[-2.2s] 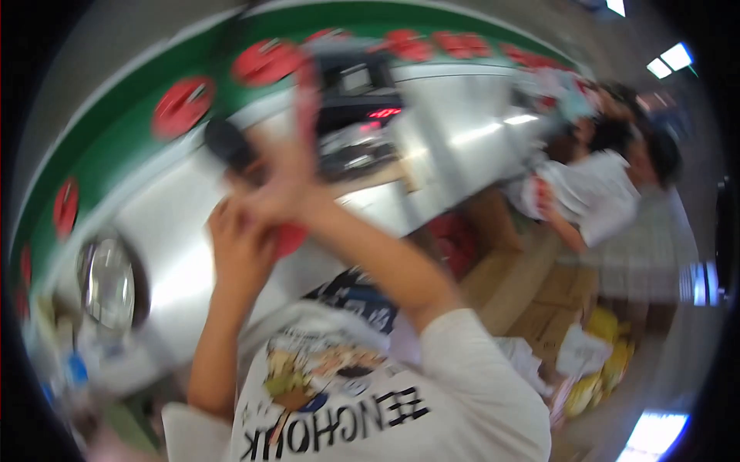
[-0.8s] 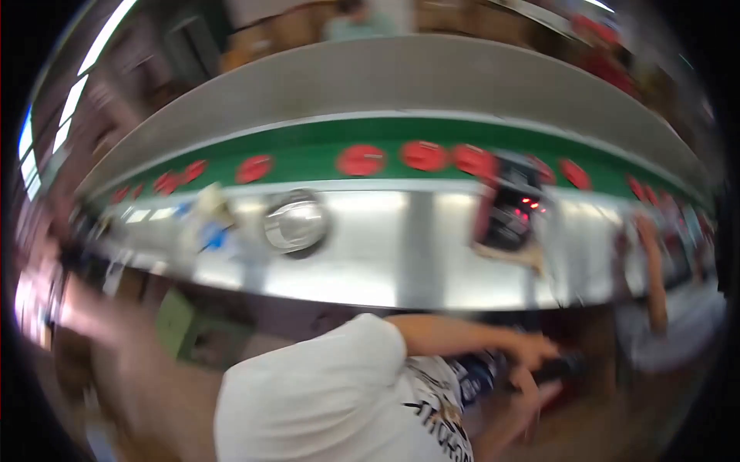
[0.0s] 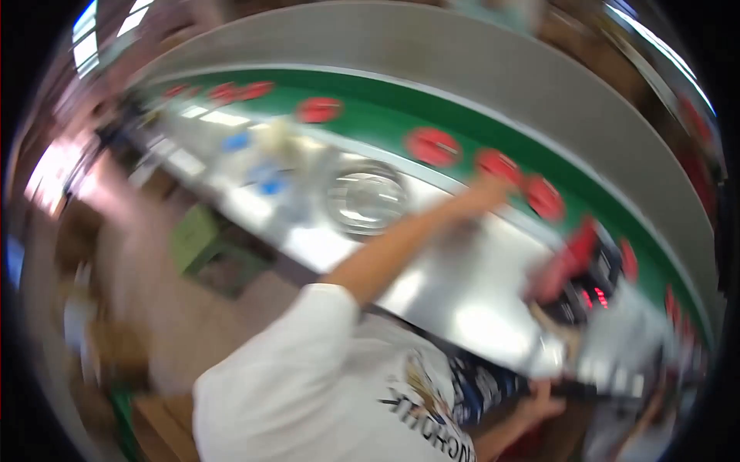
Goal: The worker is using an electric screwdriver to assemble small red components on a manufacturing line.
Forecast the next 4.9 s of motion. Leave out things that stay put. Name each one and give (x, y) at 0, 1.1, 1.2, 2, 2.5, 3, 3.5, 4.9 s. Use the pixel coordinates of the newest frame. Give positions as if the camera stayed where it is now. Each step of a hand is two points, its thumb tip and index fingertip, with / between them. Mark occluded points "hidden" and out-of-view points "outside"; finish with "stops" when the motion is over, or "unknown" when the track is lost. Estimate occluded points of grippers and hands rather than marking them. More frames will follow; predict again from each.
black electric screwdriver: (569, 390) (552, 378) (556, 372) (563, 389) (615, 407) (649, 327) (626, 319) (589, 298)
round red plastic base: (432, 147) (474, 263) (471, 261) (467, 267) (476, 295) (480, 304) (495, 309) (513, 303)
left hand: (511, 209)/(517, 201) (479, 275)/(507, 261) (479, 276)/(506, 261) (506, 275)/(510, 267) (507, 291)/(512, 288) (510, 294)/(516, 290) (512, 292)/(523, 285) (515, 289)/(528, 284)
right hand: (545, 378)/(560, 375) (539, 368)/(554, 367) (541, 367)/(555, 368) (552, 380)/(562, 382) (592, 382)/(614, 378) (651, 323)/(663, 303) (613, 309)/(633, 290) (554, 278)/(574, 273)

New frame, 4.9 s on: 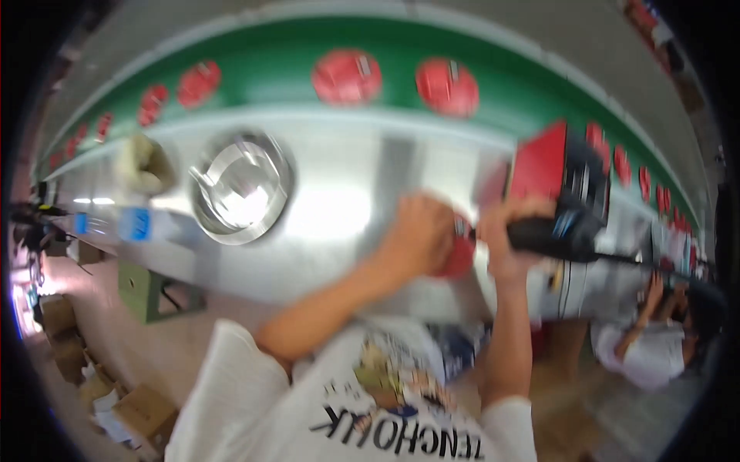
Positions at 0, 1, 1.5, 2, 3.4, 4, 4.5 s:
black electric screwdriver: (546, 234) (648, 257) (618, 264) (555, 200) (562, 335) (557, 454) (582, 392)
round red plastic base: (445, 245) (446, 251) (455, 251) (451, 249) (444, 262) (576, 377) hidden
left hand: (440, 233)/(454, 223) (448, 235)/(456, 226) (455, 234)/(460, 218) (454, 235)/(459, 216) (441, 280)/(443, 235) (546, 401)/(582, 365) (471, 190)/(477, 176)
right hand: (488, 212)/(516, 203) (627, 234)/(648, 221) (586, 241)/(608, 221) (515, 184)/(536, 160) (531, 324)/(560, 312) (559, 435)/(571, 441) (578, 379)/(591, 378)

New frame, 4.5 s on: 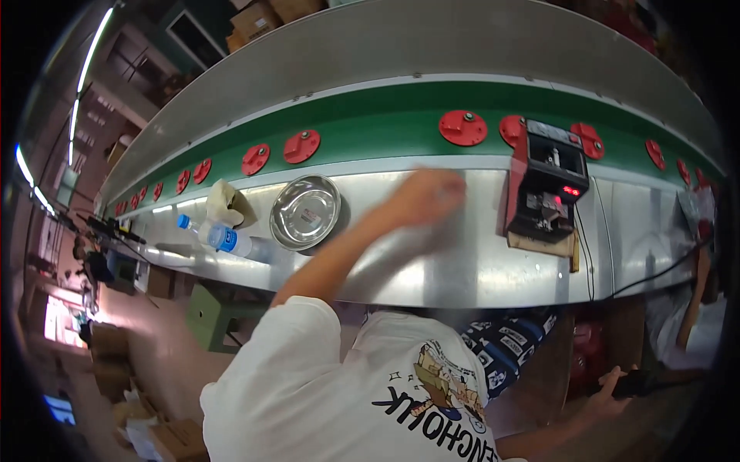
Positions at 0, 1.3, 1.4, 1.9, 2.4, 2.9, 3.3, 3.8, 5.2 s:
black electric screwdriver: (627, 385) (621, 179) (609, 175) (573, 194) (543, 186) (537, 192) (538, 193) (611, 180) (540, 176)
round red plastic base: (462, 127) (463, 220) (462, 219) (471, 225) stops
left hand: (454, 197)/(457, 186) (451, 233)/(472, 215) (450, 232)/(471, 215) (464, 238)/(483, 224) (465, 239)/(484, 223) (463, 238)/(483, 223) (465, 238)/(483, 224) (460, 235)/(483, 221) (466, 240)/(483, 225)
right hand: (619, 370)/(635, 366) (590, 168)/(606, 152) (578, 172)/(593, 156) (535, 191)/(555, 163) (511, 184)/(525, 166) (501, 196)/(514, 179) (502, 193)/(515, 171) (583, 173)/(596, 150) (508, 171)/(519, 155)

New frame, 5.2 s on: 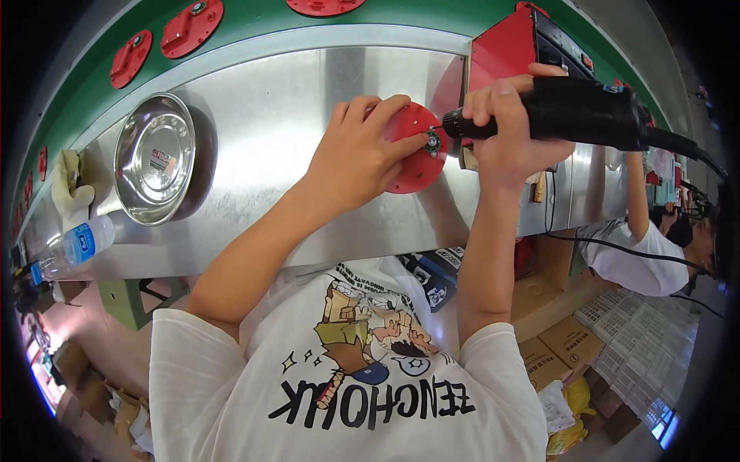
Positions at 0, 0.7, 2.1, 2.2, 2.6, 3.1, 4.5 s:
black electric screwdriver: (553, 113) (525, 94) (567, 363) (566, 376) (588, 307) (590, 284) (592, 171)
round red plastic base: (407, 148) (400, 142) (590, 302) hidden hidden hidden hidden
round red plastic base: (324, 3) (324, 3) (324, 3) (324, 3) (324, 3) (286, 3) (463, 155)
left hand: (394, 159)/(422, 140) (394, 154)/(417, 136) (556, 323)/(585, 308) (557, 305)/(582, 295) outside (242, 16)/outside (453, 157)/(477, 148)
right hand: (495, 83)/(521, 64) (463, 83)/(488, 65) (562, 348)/(579, 345) (566, 355)/(578, 354) (573, 292)/(587, 286) (578, 268)/(595, 259) (559, 148)/(580, 127)

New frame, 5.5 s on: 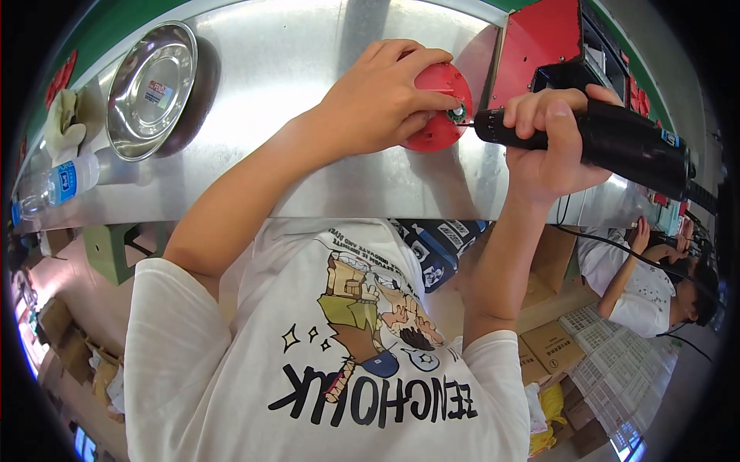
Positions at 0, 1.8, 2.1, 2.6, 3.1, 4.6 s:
black electric screwdriver: (590, 136) (603, 137) (590, 128) (553, 82) (690, 201) (599, 111)
round red plastic base: (432, 106) (433, 110) (431, 109) (463, 128) (461, 122) (436, 112)
right hand: (556, 103)/(595, 80) (544, 97)/(582, 76) (542, 97)/(576, 74) (473, 87)/(502, 65) (675, 162)/(699, 151) (545, 68)/(574, 55)

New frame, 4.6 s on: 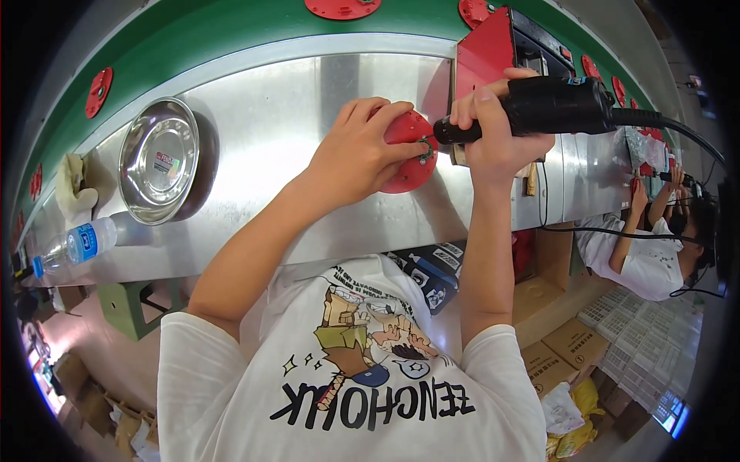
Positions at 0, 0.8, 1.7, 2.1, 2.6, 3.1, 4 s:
black electric screwdriver: (534, 110) (461, 59) (561, 320) (592, 284) (624, 126) (581, 165) (533, 144)
round red plastic base: (401, 150) (396, 164) hidden hidden hidden hidden hidden
round red plastic base: (342, 5) (342, 5) (342, 5) (266, 23) (429, 170) (445, 165) (430, 162)
left hand: (397, 161)/(422, 149) (388, 163)/(401, 131) (367, 67)/(371, 54) (254, 19)/outside (374, 146)/(379, 112) (413, 173)/(436, 146) (413, 171)/(436, 151)
right hand: (479, 89)/(502, 68) (425, 96)/(440, 66) (539, 300)/(568, 292) (567, 262)/(591, 245) (593, 102)/(608, 95) (536, 139)/(557, 119) (471, 128)/(495, 108)

